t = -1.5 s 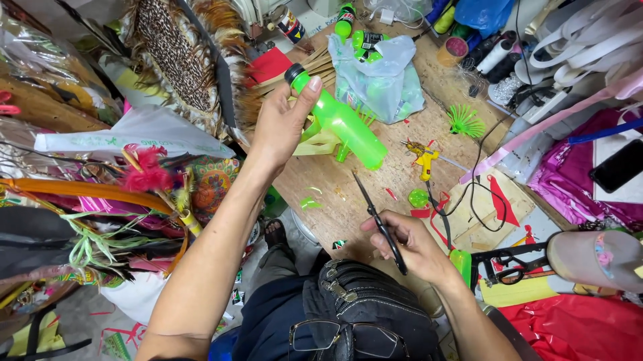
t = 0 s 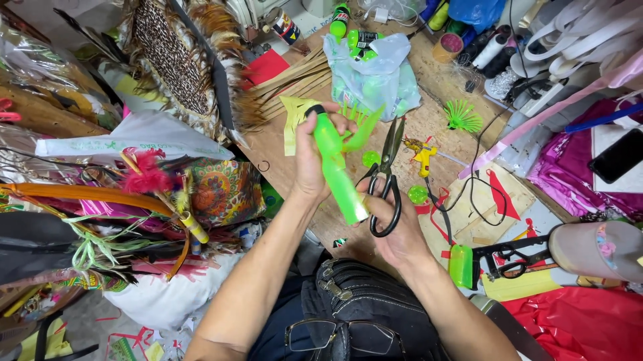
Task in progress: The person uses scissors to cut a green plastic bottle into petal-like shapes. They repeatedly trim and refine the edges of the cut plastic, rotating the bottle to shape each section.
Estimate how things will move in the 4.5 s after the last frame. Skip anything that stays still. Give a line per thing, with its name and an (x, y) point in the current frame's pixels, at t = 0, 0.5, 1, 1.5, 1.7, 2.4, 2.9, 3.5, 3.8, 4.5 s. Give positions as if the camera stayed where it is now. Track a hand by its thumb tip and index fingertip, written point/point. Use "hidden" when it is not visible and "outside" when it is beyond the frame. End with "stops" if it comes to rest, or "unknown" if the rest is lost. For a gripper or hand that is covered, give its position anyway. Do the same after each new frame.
green plastic bottle with black cap and cut petals: (335, 160) (364, 139) (330, 130) (339, 136) (344, 139) (349, 144) (348, 148) (350, 149) (350, 149) (350, 155)
black-handled scissors: (386, 175) (387, 181) (388, 193) (371, 206) (372, 208) stops
left hand: (311, 112)/(334, 107) (357, 168)/(356, 152) (336, 150)/(329, 142) (346, 159)/(341, 153) (343, 164)/(340, 158) (347, 169)/(344, 165) (343, 169)/(339, 165) (345, 169)/(343, 164) (351, 174)/(348, 168) (354, 180)/(351, 174)
right hand: (359, 197)/(355, 185) (383, 183)/(386, 175) (371, 206)/(375, 190) (362, 213)/(355, 213) (367, 215)/(358, 216) (367, 217)/(358, 222) (366, 213)/(357, 219) (366, 211)/(357, 220) (364, 211)/(355, 221) (370, 215)/(366, 225)

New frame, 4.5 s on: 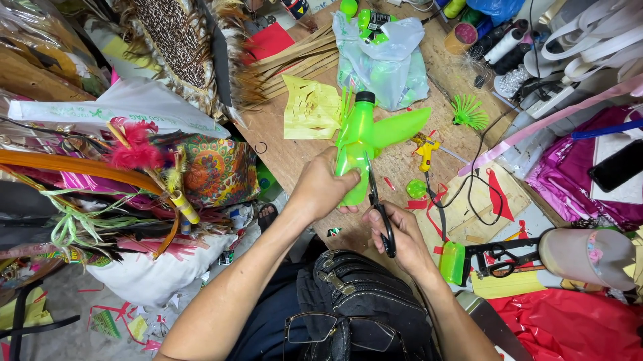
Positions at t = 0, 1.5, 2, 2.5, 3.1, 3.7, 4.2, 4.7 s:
green plastic bottle with black cap and cut petals: (358, 146) (359, 152) (353, 176) (348, 186) (339, 177) (342, 185) (348, 180) (350, 186)
black-handled scissors: (378, 205) (380, 205) (385, 220) (382, 236) (385, 242) (381, 237) (378, 242) (375, 251)
left hand: (360, 173)/(357, 166) (369, 184)/(366, 182) (321, 126)/(327, 144) (342, 134)/(343, 145) (323, 123)/(326, 137) (333, 130)/(336, 145) (334, 129)/(338, 145) (334, 136)/(339, 152)
right hand: (372, 210)/(367, 220) (370, 211)/(378, 231) (376, 226)/(379, 242) (367, 241)/(377, 254) (368, 246)/(373, 255) (370, 245)/(376, 253) (361, 241)/(373, 260) (356, 239)/(364, 257)

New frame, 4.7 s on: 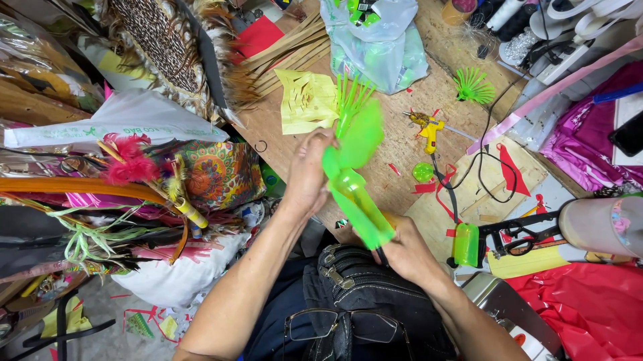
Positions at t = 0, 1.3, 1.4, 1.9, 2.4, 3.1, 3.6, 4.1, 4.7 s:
green plastic bottle with black cap and cut petals: (347, 178) (364, 128) (370, 133) (369, 143) (369, 142) (376, 145) (360, 142) (367, 146) (377, 146)
black-handled scissors: (377, 244) (386, 183) (386, 184) (390, 187) (386, 188) (387, 194) (402, 196) (403, 184) (402, 182)
left hand: (325, 130)/(331, 146) (328, 119)/(337, 162) (332, 121)/(338, 165) (331, 133)/(334, 173) (328, 138)/(336, 175) (335, 139)/(341, 177) (325, 144)/(336, 178) (332, 151)/(342, 184) (340, 153)/(353, 186)
right hand: (356, 232)/(367, 250) (393, 210)/(398, 189) (389, 207)/(397, 189) (397, 207)/(411, 195) (391, 211)/(406, 200) (388, 216)/(404, 209) (395, 213)/(412, 203) (406, 198)/(429, 188) (403, 192)/(426, 189)

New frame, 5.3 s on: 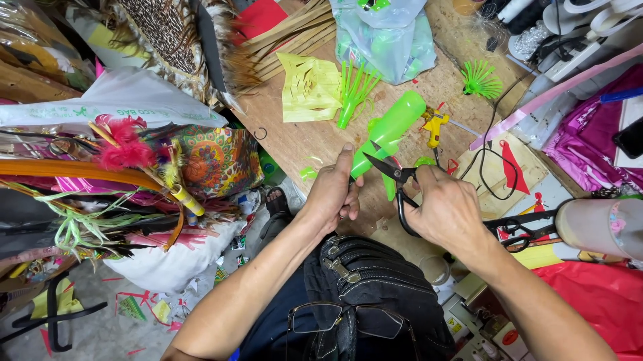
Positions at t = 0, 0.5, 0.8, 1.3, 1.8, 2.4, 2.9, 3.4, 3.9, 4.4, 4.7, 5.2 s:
green plastic bottle with black cap and cut petals: (384, 138) (386, 142) (393, 155) (379, 141) (380, 144) (382, 149) (380, 153) (377, 161) (376, 166) stops
black-handled scissors: (400, 178) (400, 183) (375, 197) (414, 193) (408, 182) (405, 190) (402, 192) (397, 198) (392, 200) stops
left hand: (349, 145)/(361, 184) (353, 145)/(363, 189) (371, 149)/(379, 185) (357, 156)/(350, 139) (364, 164)/(355, 151) (369, 170)/(361, 158) (364, 175)/(356, 164) (362, 178)/(352, 176) (364, 183)/(356, 181) (365, 188)/(357, 183) stops
right hand: (393, 197)/(421, 192) (395, 192)/(415, 197) (376, 211)/(388, 209) (392, 202)/(412, 205) (398, 199)/(421, 196) (391, 207)/(411, 209) (394, 209)/(410, 212) (394, 210)/(404, 219) (380, 213)/(395, 221) stops

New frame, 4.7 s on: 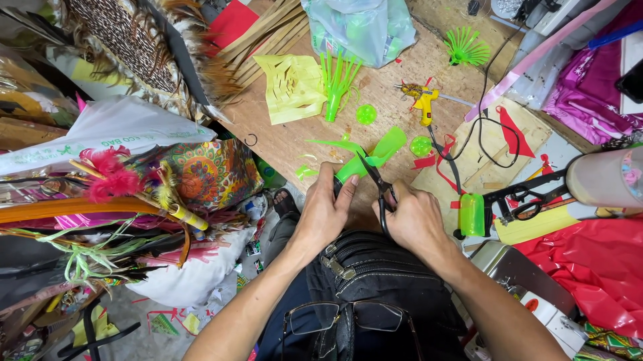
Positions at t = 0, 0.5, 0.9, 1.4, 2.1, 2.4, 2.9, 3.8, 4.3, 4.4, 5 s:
green plastic bottle with black cap and cut petals: (365, 160) (365, 161) (362, 162) (354, 159) (337, 145) (347, 146) (346, 159) (344, 150) (340, 157) (340, 157) (341, 110)
left hand: (353, 180)/(346, 177) (353, 182)/(344, 178) (353, 180)/(343, 181) (347, 177)/(339, 174) (339, 168)/(332, 142) (344, 176)/(335, 137) (355, 136)/(354, 117) (357, 142)/(356, 127) (360, 151)/(359, 149) (360, 154)/(360, 151) (346, 132)/(352, 145)
right hand: (379, 201)/(394, 206) (380, 201)/(394, 209) (380, 204)/(393, 211) (372, 206)/(384, 210) (388, 183)/(396, 179) (395, 164)/(385, 144) (362, 141)/(360, 147) (378, 125)/(375, 118) (372, 129)/(373, 137) (371, 130)/(372, 139) (363, 152)/(361, 152)

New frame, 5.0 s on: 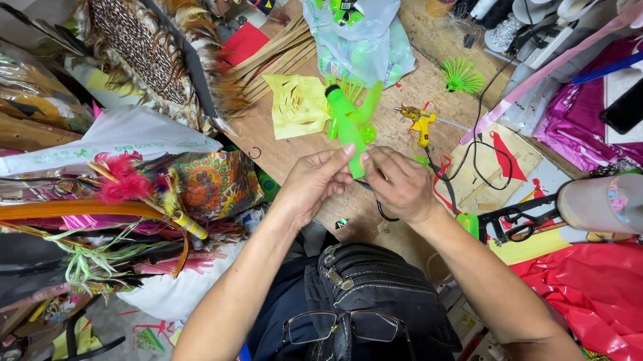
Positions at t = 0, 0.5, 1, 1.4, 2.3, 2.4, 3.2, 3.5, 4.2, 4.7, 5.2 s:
green plastic bottle with black cap and cut petals: (348, 128) (329, 118) (328, 113) (307, 108) (314, 92) (321, 95) (325, 99) (319, 103) stops
black-handled scissors: (382, 201) (382, 201) (382, 201) (382, 194) (373, 187) (373, 187) (370, 187) (363, 188) (366, 180) stops
left hand: (352, 149)/(356, 162) (348, 156)/(349, 150) (346, 148)/(347, 144) (333, 144)/(335, 142) (348, 131)/(344, 130) (354, 134)/(350, 134) (362, 128)/(359, 138) (360, 129)/(358, 133) stops
right hand: (367, 169)/(364, 168) (363, 169)/(362, 163) (369, 159)/(361, 155) (388, 214)/(395, 197) (362, 201)/(367, 187) (360, 196)/(365, 184) (359, 196)/(362, 176) (355, 196)/(358, 174) (354, 180)/(361, 175) (356, 184)/(362, 177) (356, 183)/(365, 181)

